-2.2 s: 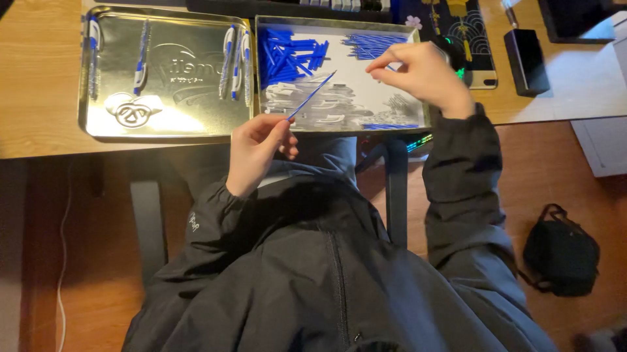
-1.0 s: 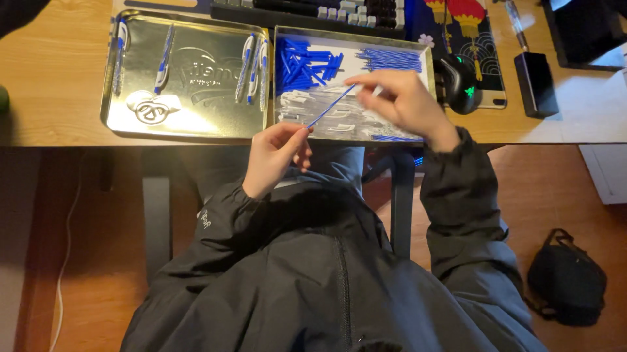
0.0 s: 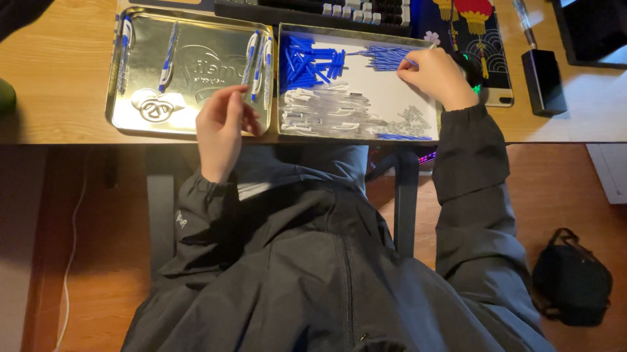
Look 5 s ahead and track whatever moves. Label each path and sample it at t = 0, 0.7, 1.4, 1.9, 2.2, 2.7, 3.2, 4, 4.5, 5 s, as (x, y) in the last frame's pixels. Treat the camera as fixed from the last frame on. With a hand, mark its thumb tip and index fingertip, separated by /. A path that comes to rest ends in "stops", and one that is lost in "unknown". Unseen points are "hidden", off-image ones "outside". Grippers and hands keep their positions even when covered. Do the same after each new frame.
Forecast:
clear pen with white and blue clip: (249, 61) (249, 61) (247, 64) (357, 146) (332, 154) (314, 138) (310, 136) (328, 157) (329, 163) (345, 186)
thin blue rod: hidden hidden hidden (402, 129) (393, 143) (378, 167) (349, 171) (360, 148) (381, 165) (434, 137)
blue pen plunger: hidden hidden hidden hidden hidden hidden hidden hidden (344, 154) (390, 133)
left hand: (238, 95)/(249, 90) (246, 85)/(242, 78) (233, 88)/(235, 91) (324, 162)/(329, 147) (327, 157)/(332, 152) (308, 136)/(313, 129) (308, 135)/(306, 123) (327, 156)/(326, 145) (332, 161)/(331, 149) (345, 185)/(347, 178)
right hand: (401, 72)/(403, 76) (391, 57)/(394, 56) (391, 67)/(399, 74) (359, 133)/(359, 126) (336, 143)/(330, 133) (341, 150)/(329, 147) (323, 152)/(316, 142) (332, 148)/(325, 141) (343, 155)/(342, 151) (403, 121)/(401, 122)

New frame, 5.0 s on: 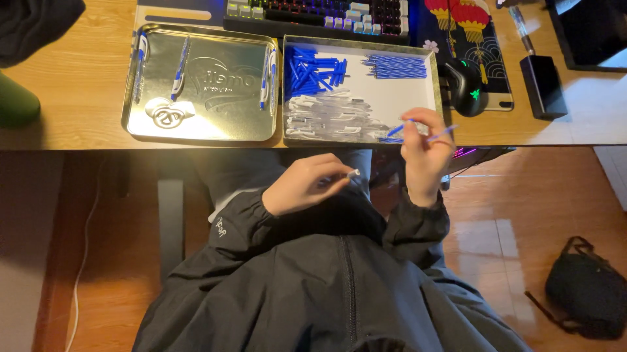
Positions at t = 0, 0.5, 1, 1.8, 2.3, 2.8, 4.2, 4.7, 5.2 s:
clear pen with white and blue clip: (350, 176) (350, 184) (346, 176) (351, 178) (351, 179) (309, 138) (482, 53) hidden hidden
thin blue rod: (438, 134) (347, 130) (450, 113) (382, 88) (345, 74) (355, 143) (557, 44) (418, 79) (346, 97)
blue pen plunger: (395, 131) (410, 121) (426, 112) (399, 101) hidden hidden hidden hidden hidden
left hand: (351, 182)/(353, 175) (346, 192)/(346, 184) (345, 184)/(347, 178) (348, 185)/(355, 179) (346, 189)/(352, 181) (308, 142)/(300, 123) (323, 144)/(333, 139) stops
right hand: (407, 119)/(405, 120) (333, 126)/(328, 118) (425, 101)/(424, 93) (401, 96)/(402, 92) (335, 77)/(339, 69) (335, 146)/(326, 141) (509, 30)/(499, 7) (369, 79)/(367, 73) (333, 104)/(335, 100)

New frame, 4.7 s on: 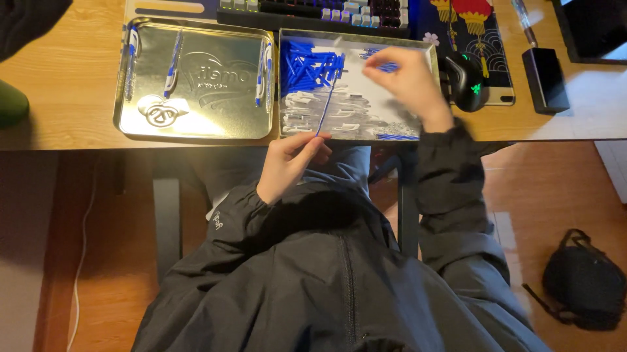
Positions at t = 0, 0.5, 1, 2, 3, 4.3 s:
thin blue ink refill: (326, 105) (322, 100) (327, 99) (349, 117) (387, 66) (407, 81)
thin blue rod: (415, 73) (342, 91) (369, 75) hidden hidden hidden
left hand: (320, 141)/(329, 138) (318, 139)/(327, 136) (318, 136)/(328, 134) (329, 148)/(337, 143) (325, 143)/(334, 149) (262, 93)/(255, 84)
right hand: (366, 74)/(364, 67) (329, 99)/(331, 95) (335, 79)/(318, 73) (352, 120)/(340, 103) (389, 71)/(389, 62) (399, 82)/(393, 70)

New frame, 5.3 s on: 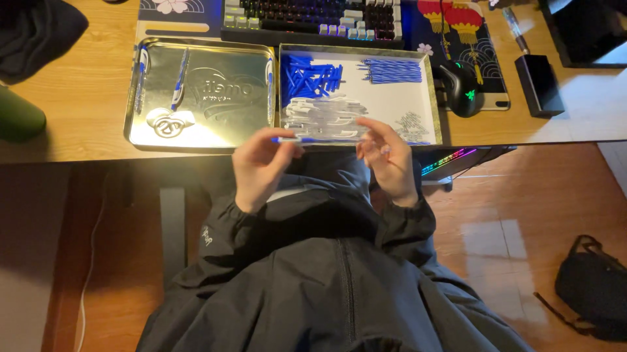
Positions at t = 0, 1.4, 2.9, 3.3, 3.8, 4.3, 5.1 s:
clear pen with white and blue clip: (315, 140) (304, 137) (348, 183) (341, 177) (313, 131) (376, 96) hidden
thin blue ink refill: hidden hidden hidden hidden hidden (342, 136) (282, 102)
thin blue rod: hidden (352, 173) hidden hidden hidden (419, 102) (363, 103)
left hand: (298, 143)/(295, 132) (315, 145)/(311, 140) (350, 190)/(354, 182) (341, 185)/(345, 180) (297, 134)/(298, 119) (333, 158)/(340, 153) (290, 129)/(300, 126)
right hand: (363, 141)/(355, 123) (332, 158)/(318, 146) (344, 97)/(347, 85) (327, 92)/(322, 77) (344, 139)/(342, 127) (366, 104)/(364, 92) (354, 118)/(351, 111)

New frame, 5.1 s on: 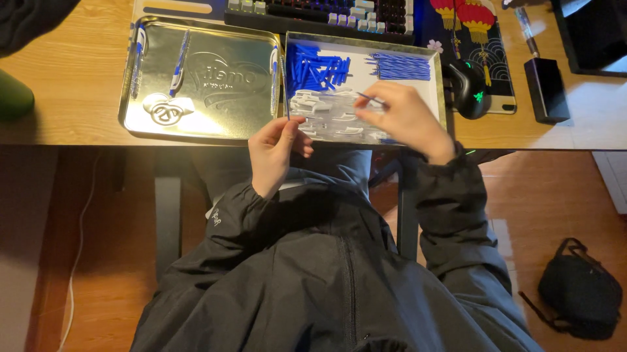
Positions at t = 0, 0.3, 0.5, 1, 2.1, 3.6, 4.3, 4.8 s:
thin blue ink refill: (286, 93) (307, 96) (322, 103) (339, 111) (337, 106) hidden (394, 87) (409, 86)
thin blue rod: (370, 99) (341, 109) hidden hidden (424, 91) hidden hidden hidden
left hand: (293, 122)/(303, 118) (304, 127)/(312, 122) (313, 133)/(319, 127) (320, 140)/(326, 136) (323, 141)/(328, 136) (336, 157)/(345, 150) outside outside/(367, 351)
right hand: (360, 113)/(357, 106) (340, 128)/(340, 118) (346, 109)/(342, 101) (399, 77)/(395, 78) (425, 102)/(427, 105) (398, 81)/(421, 89) (389, 92)/(390, 98) (475, 345)/(493, 327)

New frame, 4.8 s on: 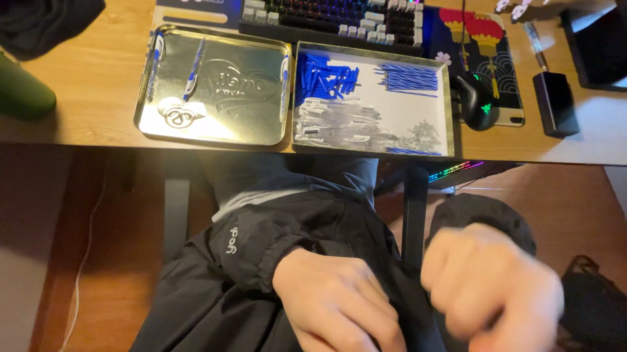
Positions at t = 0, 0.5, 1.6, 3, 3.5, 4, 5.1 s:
clear pen with white and blue clip: (194, 69) (194, 69) (314, 156) (332, 148) (326, 140) (332, 154) (350, 168)
thin blue rod: hidden hidden hidden (370, 181) (364, 183) (405, 156) hidden
left hand: outside (229, 76)/(223, 55) (289, 147)/(272, 114) (328, 143)/(327, 131) (329, 147)/(324, 132) (335, 158)/(333, 146) (348, 174)/(354, 164)
right hand: outside/(499, 335) outside/(532, 337) (352, 176)/(345, 161) (347, 161)/(338, 148) (344, 160)/(335, 150) (381, 155)/(357, 160) (336, 83)/(335, 70)

